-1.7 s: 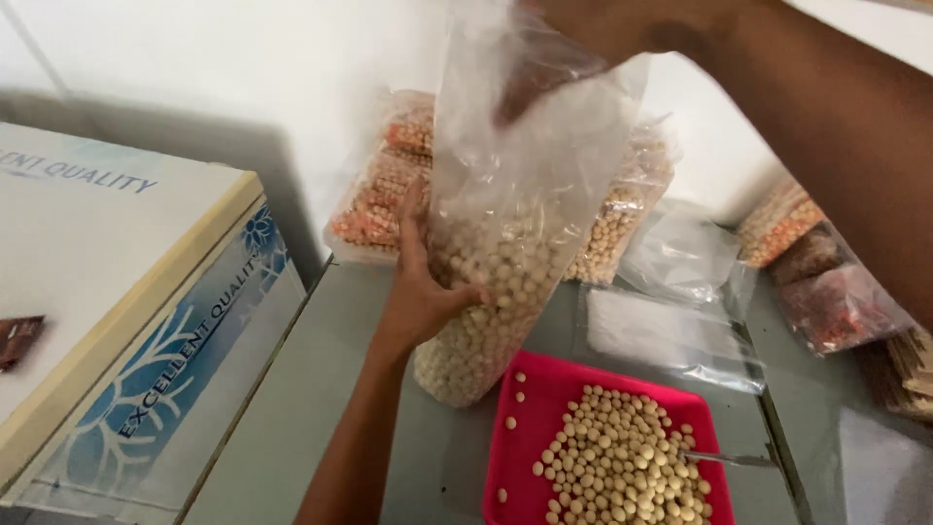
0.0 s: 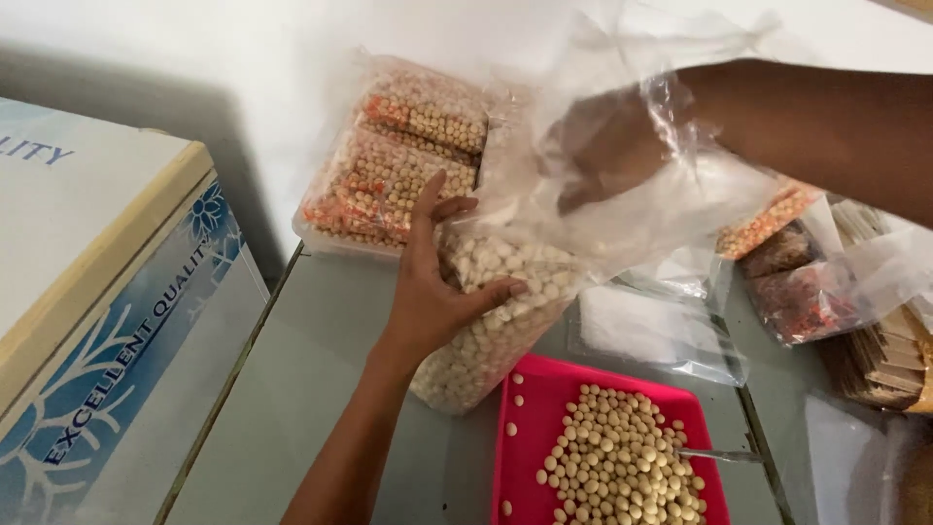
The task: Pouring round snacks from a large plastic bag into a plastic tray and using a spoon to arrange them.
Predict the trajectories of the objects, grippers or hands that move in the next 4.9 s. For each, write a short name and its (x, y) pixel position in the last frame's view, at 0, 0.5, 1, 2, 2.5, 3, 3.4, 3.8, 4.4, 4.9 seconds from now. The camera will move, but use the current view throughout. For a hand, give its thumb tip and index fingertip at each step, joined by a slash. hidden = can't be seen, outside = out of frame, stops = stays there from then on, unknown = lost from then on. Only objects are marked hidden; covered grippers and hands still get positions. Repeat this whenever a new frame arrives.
large clear plastic bag of round snacks: (518, 262) (522, 270) (516, 266) (505, 263) (503, 262) (511, 260) (497, 258) (496, 268) (505, 266) (505, 265)
left hand: (519, 286)/(443, 175) (519, 285)/(443, 175) (518, 283)/(445, 175) (512, 276)/(440, 171) (503, 267)/(433, 173) (517, 278)/(444, 175) (502, 270)/(428, 171) (501, 266)/(423, 172) (526, 280)/(446, 175) (525, 282)/(469, 181)
right hand: (577, 160)/(549, 182) (578, 223)/(504, 223) (600, 162)/(585, 165) (549, 207)/(532, 231) (599, 183)/(553, 196) (577, 218)/(601, 218) (542, 214)/(590, 243) (516, 225)/(519, 253) (479, 190)/(478, 222) (524, 134)/(513, 171)

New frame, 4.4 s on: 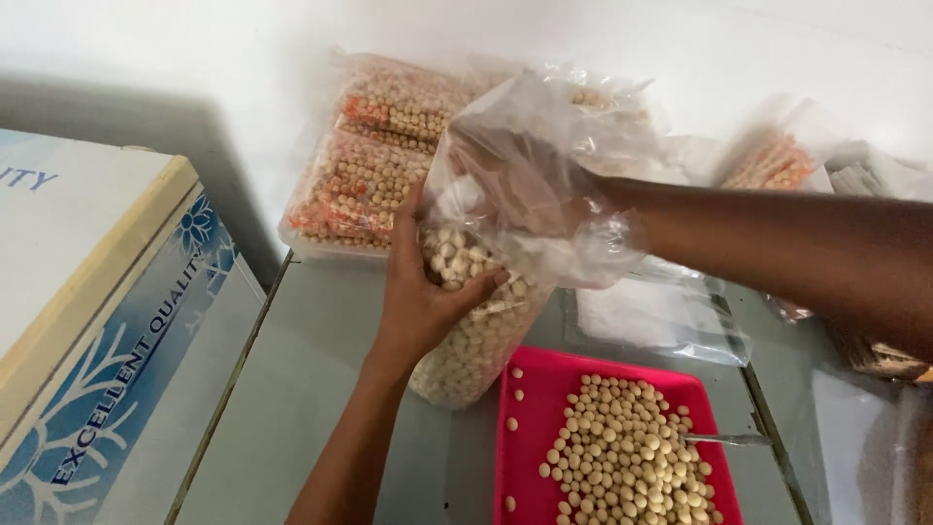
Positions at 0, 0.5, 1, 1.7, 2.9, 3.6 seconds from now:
large clear plastic bag of round snacks: (488, 262) (491, 261) (494, 271) (507, 268) (477, 266) (475, 298)
left hand: (506, 277)/(419, 174) (506, 278)/(442, 179) (499, 266)/(482, 199) (474, 282)/(482, 207) (400, 193)/(345, 122) (402, 207)/(446, 189)
right hand: (460, 186)/(462, 218) (504, 126)/(497, 164) (484, 165)/(472, 189) (600, 267)/(598, 168) (552, 152)/(647, 71) (544, 211)/(519, 214)

